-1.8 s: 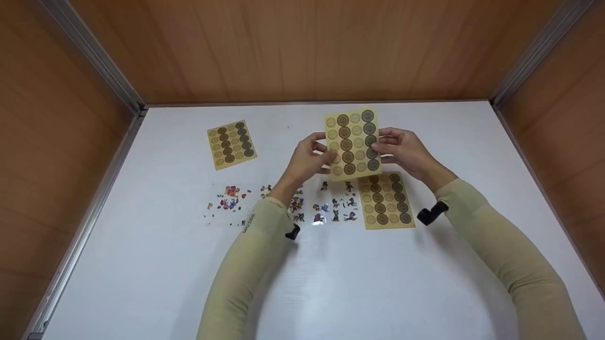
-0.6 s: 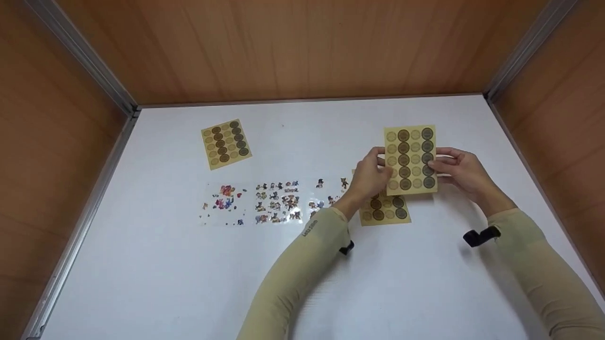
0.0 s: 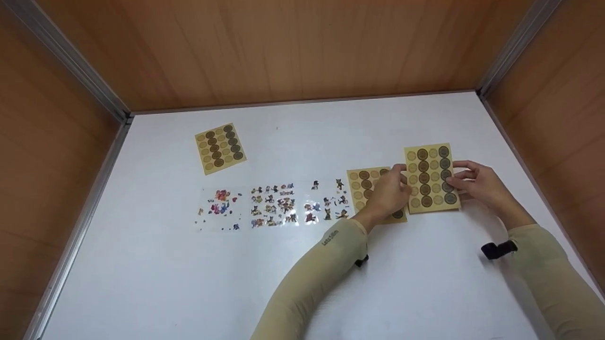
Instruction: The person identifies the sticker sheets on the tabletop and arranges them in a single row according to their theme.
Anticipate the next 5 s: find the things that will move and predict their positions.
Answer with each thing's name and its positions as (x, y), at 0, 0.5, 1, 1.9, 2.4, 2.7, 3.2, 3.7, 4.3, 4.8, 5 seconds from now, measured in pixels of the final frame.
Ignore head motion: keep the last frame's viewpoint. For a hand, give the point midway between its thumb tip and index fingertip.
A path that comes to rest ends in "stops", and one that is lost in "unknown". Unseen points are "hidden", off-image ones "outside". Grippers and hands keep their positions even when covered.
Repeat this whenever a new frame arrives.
yellow sheet of round stickers: (432, 178) (432, 183) (431, 185) (426, 190) stops
left hand: (403, 177) (405, 180) (405, 188) (405, 211) (406, 210) (406, 210) (405, 211) (406, 211) (399, 197) (343, 172) (314, 167)
right hand: (443, 173) (445, 177) (443, 177) (438, 185) (436, 187) (436, 187) (436, 187) (437, 187) (434, 173) (386, 164) (363, 162)

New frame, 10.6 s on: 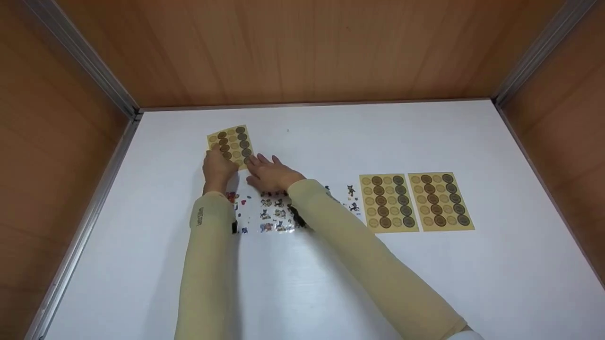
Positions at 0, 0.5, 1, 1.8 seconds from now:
left hand: (222, 155) (226, 155) (211, 152) (208, 147)

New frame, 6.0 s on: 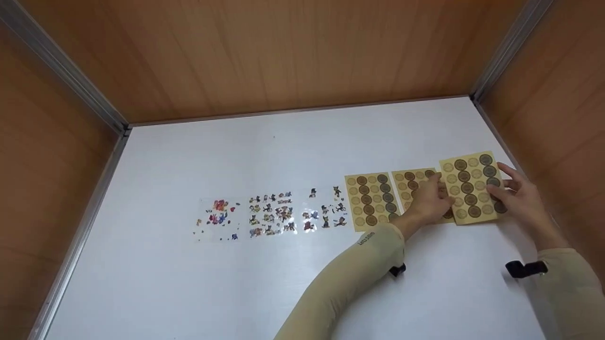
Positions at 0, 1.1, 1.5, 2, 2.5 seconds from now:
left hand: (444, 187) (454, 192) (461, 208) (455, 216) (454, 215)
right hand: (486, 174) (471, 188) (467, 189) stops

